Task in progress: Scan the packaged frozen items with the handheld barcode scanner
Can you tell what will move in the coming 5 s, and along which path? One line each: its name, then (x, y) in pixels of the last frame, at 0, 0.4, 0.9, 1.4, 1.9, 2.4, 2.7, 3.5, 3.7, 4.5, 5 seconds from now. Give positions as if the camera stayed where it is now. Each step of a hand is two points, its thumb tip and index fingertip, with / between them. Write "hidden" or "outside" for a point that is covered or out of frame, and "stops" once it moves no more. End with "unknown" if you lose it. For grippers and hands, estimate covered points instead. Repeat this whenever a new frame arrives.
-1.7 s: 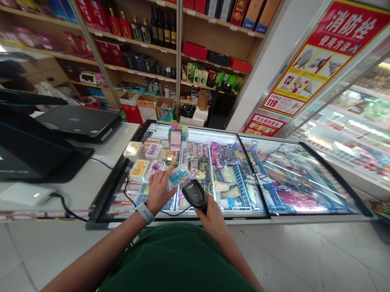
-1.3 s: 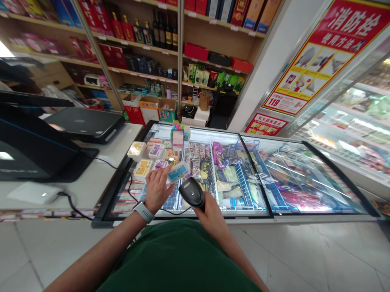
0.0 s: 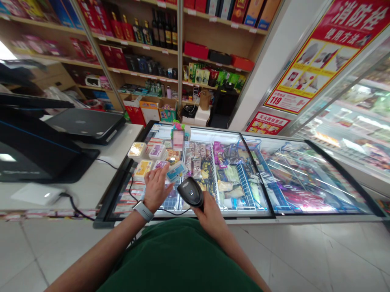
black handheld barcode scanner: (190, 193) (192, 192) (193, 193) (193, 184) (159, 187) (99, 186) (116, 177) (120, 178) (120, 179) (151, 182) (159, 180)
clear box with blue label: (176, 172) (164, 168) (158, 167) (157, 168) (157, 168) (157, 168) (157, 168) (157, 167) (157, 167) (187, 163) (187, 161)
left hand: (172, 181)/(169, 164) (166, 177)/(156, 160) (161, 174)/(150, 160) (164, 187)/(164, 180) (165, 193)/(171, 187) (122, 189)/(120, 190) (132, 186)/(127, 189) (123, 188)/(123, 183) (123, 189)/(121, 188) (149, 192)/(149, 187) (156, 189)/(156, 186)
right hand: (194, 204)/(196, 200) (196, 205)/(197, 199) (196, 204)/(197, 198) (193, 195)/(194, 191) (162, 210)/(165, 189) (188, 192)/(185, 188) (175, 187)/(177, 187) (154, 176)/(164, 175) (156, 175)/(163, 176) (193, 169)/(195, 169) (194, 167)/(196, 167)

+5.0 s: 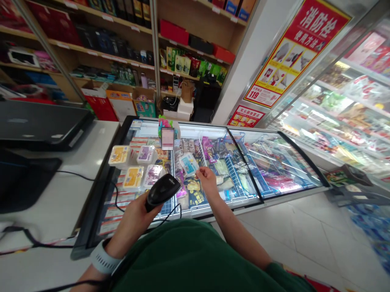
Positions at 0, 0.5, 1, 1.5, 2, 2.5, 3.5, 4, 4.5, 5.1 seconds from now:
black handheld barcode scanner: (162, 191) (161, 186) (169, 188) (164, 191) (166, 188) (168, 192) (171, 194) (166, 194) (165, 195) (159, 203)
clear box with blue label: (188, 165) (187, 164) (190, 167) (189, 168) (187, 167) (188, 169) (191, 167) (196, 166) stops
left hand: (162, 203)/(159, 198) (158, 198)/(159, 190) (166, 200)/(167, 193) (162, 203)/(161, 195) (163, 201)/(162, 194) (160, 204)/(164, 195) (166, 206)/(168, 197) (161, 206)/(164, 201) (159, 208)/(163, 199) (153, 218)/(159, 206)
right hand: (197, 171)/(198, 170) (195, 171)/(196, 170) (199, 173)/(200, 172) (197, 175)/(198, 174) (195, 174)/(196, 173) (196, 175)/(197, 174) (198, 175)/(199, 174) (201, 168)/(200, 169) (200, 168)/(201, 168) (151, 186)/(163, 163)

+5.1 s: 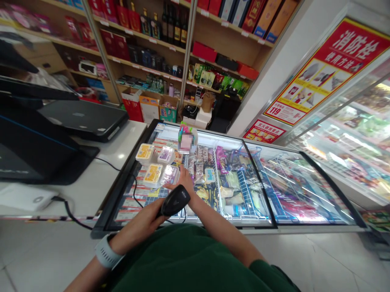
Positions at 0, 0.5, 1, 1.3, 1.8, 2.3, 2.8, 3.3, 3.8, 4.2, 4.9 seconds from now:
black handheld barcode scanner: (175, 201) (171, 201) (149, 204) (146, 205) (149, 205) (160, 198) (179, 195) (179, 194) (179, 192) (160, 183) (130, 183)
clear box with purple label: (170, 175) (170, 175) (171, 174) (171, 174) (171, 173) (193, 174) (198, 182) (197, 181) (198, 181) (210, 174) (209, 173)
left hand: (169, 213)/(174, 204) (165, 212)/(170, 201) (145, 219)/(146, 212) (144, 220)/(145, 212) (146, 219)/(148, 213) (156, 213)/(159, 201) (174, 209)/(178, 197) (176, 207)/(180, 193) (176, 206)/(179, 194) (161, 196)/(163, 192) (133, 192)/(138, 185)
right hand: (167, 185)/(180, 165) (178, 184)/(182, 169) (161, 187)/(179, 167) (160, 187)/(177, 166) (167, 183)/(177, 170) (202, 177)/(195, 179) (208, 185)/(200, 187) (207, 185)/(199, 188) (208, 185)/(201, 186) (212, 179)/(214, 180) (203, 176)/(208, 174)

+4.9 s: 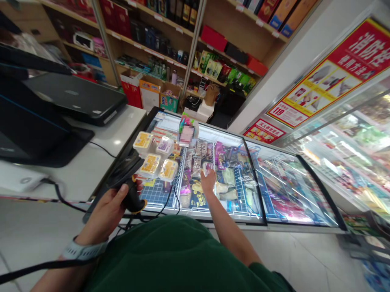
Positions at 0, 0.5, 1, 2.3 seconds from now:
black handheld barcode scanner: (126, 173) (117, 172) (126, 172) (176, 188)
clear box with yellow label: (168, 170) (167, 170) (169, 171) (196, 170)
left hand: (129, 183)/(134, 175) (123, 185)/(127, 175) (131, 183)/(137, 176) (170, 203)/(173, 191)
right hand: (201, 171)/(206, 169) (166, 176)/(173, 178) (176, 174)/(177, 178) (202, 178)/(202, 175)

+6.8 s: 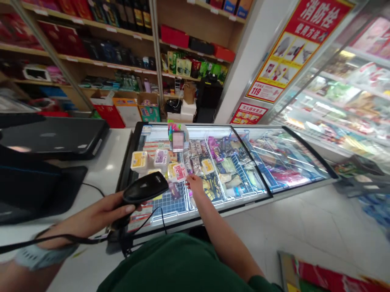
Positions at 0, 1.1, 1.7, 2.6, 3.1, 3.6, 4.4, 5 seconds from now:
black handheld barcode scanner: (145, 189) (157, 208) (155, 209) (145, 202) (136, 203) (129, 207) (150, 203) (157, 204)
clear box with red label: (177, 172) (185, 183) (178, 186) (206, 166) stops
clear box with yellow label: hidden (172, 172) (172, 172) (172, 172) (172, 172) (176, 175) (183, 182) (182, 186)
left hand: (136, 206)/(142, 199) (147, 225)/(154, 207) (144, 225)/(153, 207) (137, 217)/(144, 205) (128, 216)/(137, 205) (121, 222)/(131, 208) (140, 221)/(148, 211) (146, 222)/(156, 204)
right hand: (188, 177)/(187, 179) (194, 191)/(195, 189) (187, 191)/(188, 189) (212, 167)/(214, 167) (190, 173)/(193, 175) unknown

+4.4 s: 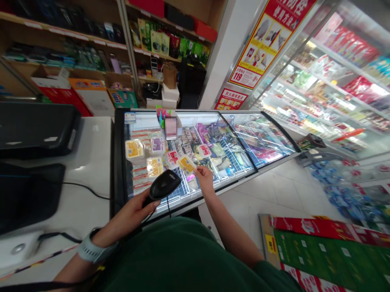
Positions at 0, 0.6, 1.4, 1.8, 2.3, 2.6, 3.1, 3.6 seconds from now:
black handheld barcode scanner: (164, 186) (172, 186) (171, 185) (163, 185) (148, 183) (142, 186) (139, 189) (149, 187)
clear box with yellow label: (187, 165) (188, 168) (189, 167) (207, 151) (204, 150) stops
clear box with red label: (172, 158) (172, 158) (172, 158) (172, 158) (172, 158) (172, 158) (175, 158) (184, 162)
left hand: (160, 202)/(162, 194) (167, 202)/(170, 186) (168, 200)/(170, 186) (159, 199)/(161, 190) (146, 197)/(149, 188) (140, 201)/(143, 192) (136, 204)/(140, 194) (146, 202)/(150, 192)
right hand: (195, 170)/(196, 169) (196, 174)/(197, 172) (198, 172)/(199, 170) (213, 155)/(212, 157) unknown

